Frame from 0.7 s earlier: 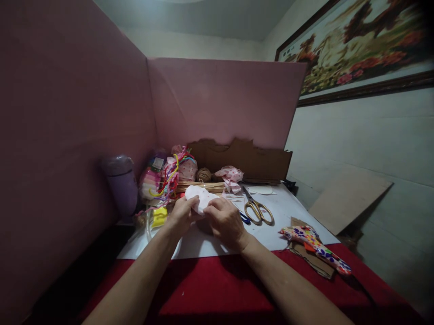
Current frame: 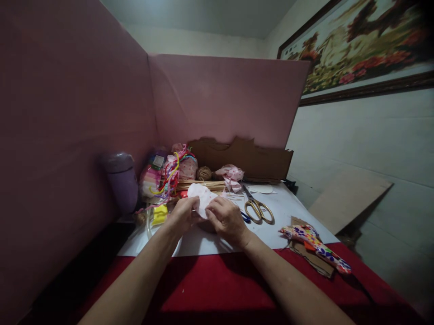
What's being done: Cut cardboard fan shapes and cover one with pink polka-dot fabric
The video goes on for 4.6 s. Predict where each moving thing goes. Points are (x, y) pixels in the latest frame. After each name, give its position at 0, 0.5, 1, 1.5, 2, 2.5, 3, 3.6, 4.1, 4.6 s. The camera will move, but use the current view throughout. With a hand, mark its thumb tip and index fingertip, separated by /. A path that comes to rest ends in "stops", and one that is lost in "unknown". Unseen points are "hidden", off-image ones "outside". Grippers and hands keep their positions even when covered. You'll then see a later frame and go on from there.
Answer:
pink polka-dot fabric piece: (202, 198) (200, 201) (209, 204) (211, 206) (194, 190) (185, 184) (189, 185) (212, 201) (217, 205) (220, 202)
pink polka-dot fabric scrap: hidden hidden hidden (234, 194) (238, 193) (225, 192) (238, 193) (235, 185) stops
left hand: (203, 201)/(197, 204) (203, 203)/(198, 203) (215, 207)/(211, 202) (204, 211)/(202, 205) (188, 197)/(185, 194) (182, 193)/(177, 190) (185, 193)/(180, 191) (205, 207)/(207, 198) (210, 204)/(211, 195) (201, 204)/(209, 180)
right hand: (207, 211)/(207, 214) (209, 213)/(208, 215) (218, 200)/(218, 205) (245, 186)/(244, 188) (249, 183)/(252, 183) (232, 187)/(232, 187) (245, 181)/(246, 185) (221, 190)/(219, 198) (221, 197)/(221, 199) (224, 196)/(226, 196)

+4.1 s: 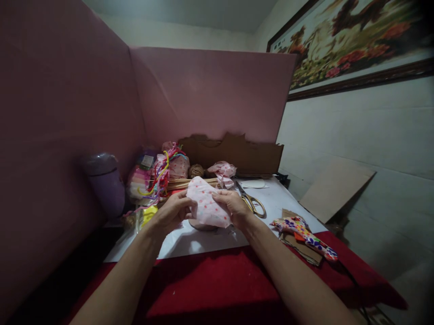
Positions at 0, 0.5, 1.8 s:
pink polka-dot fabric piece: (207, 203) (211, 200) (207, 186)
left hand: (199, 202)/(201, 193) (191, 203)/(198, 178) (177, 178)/(194, 188)

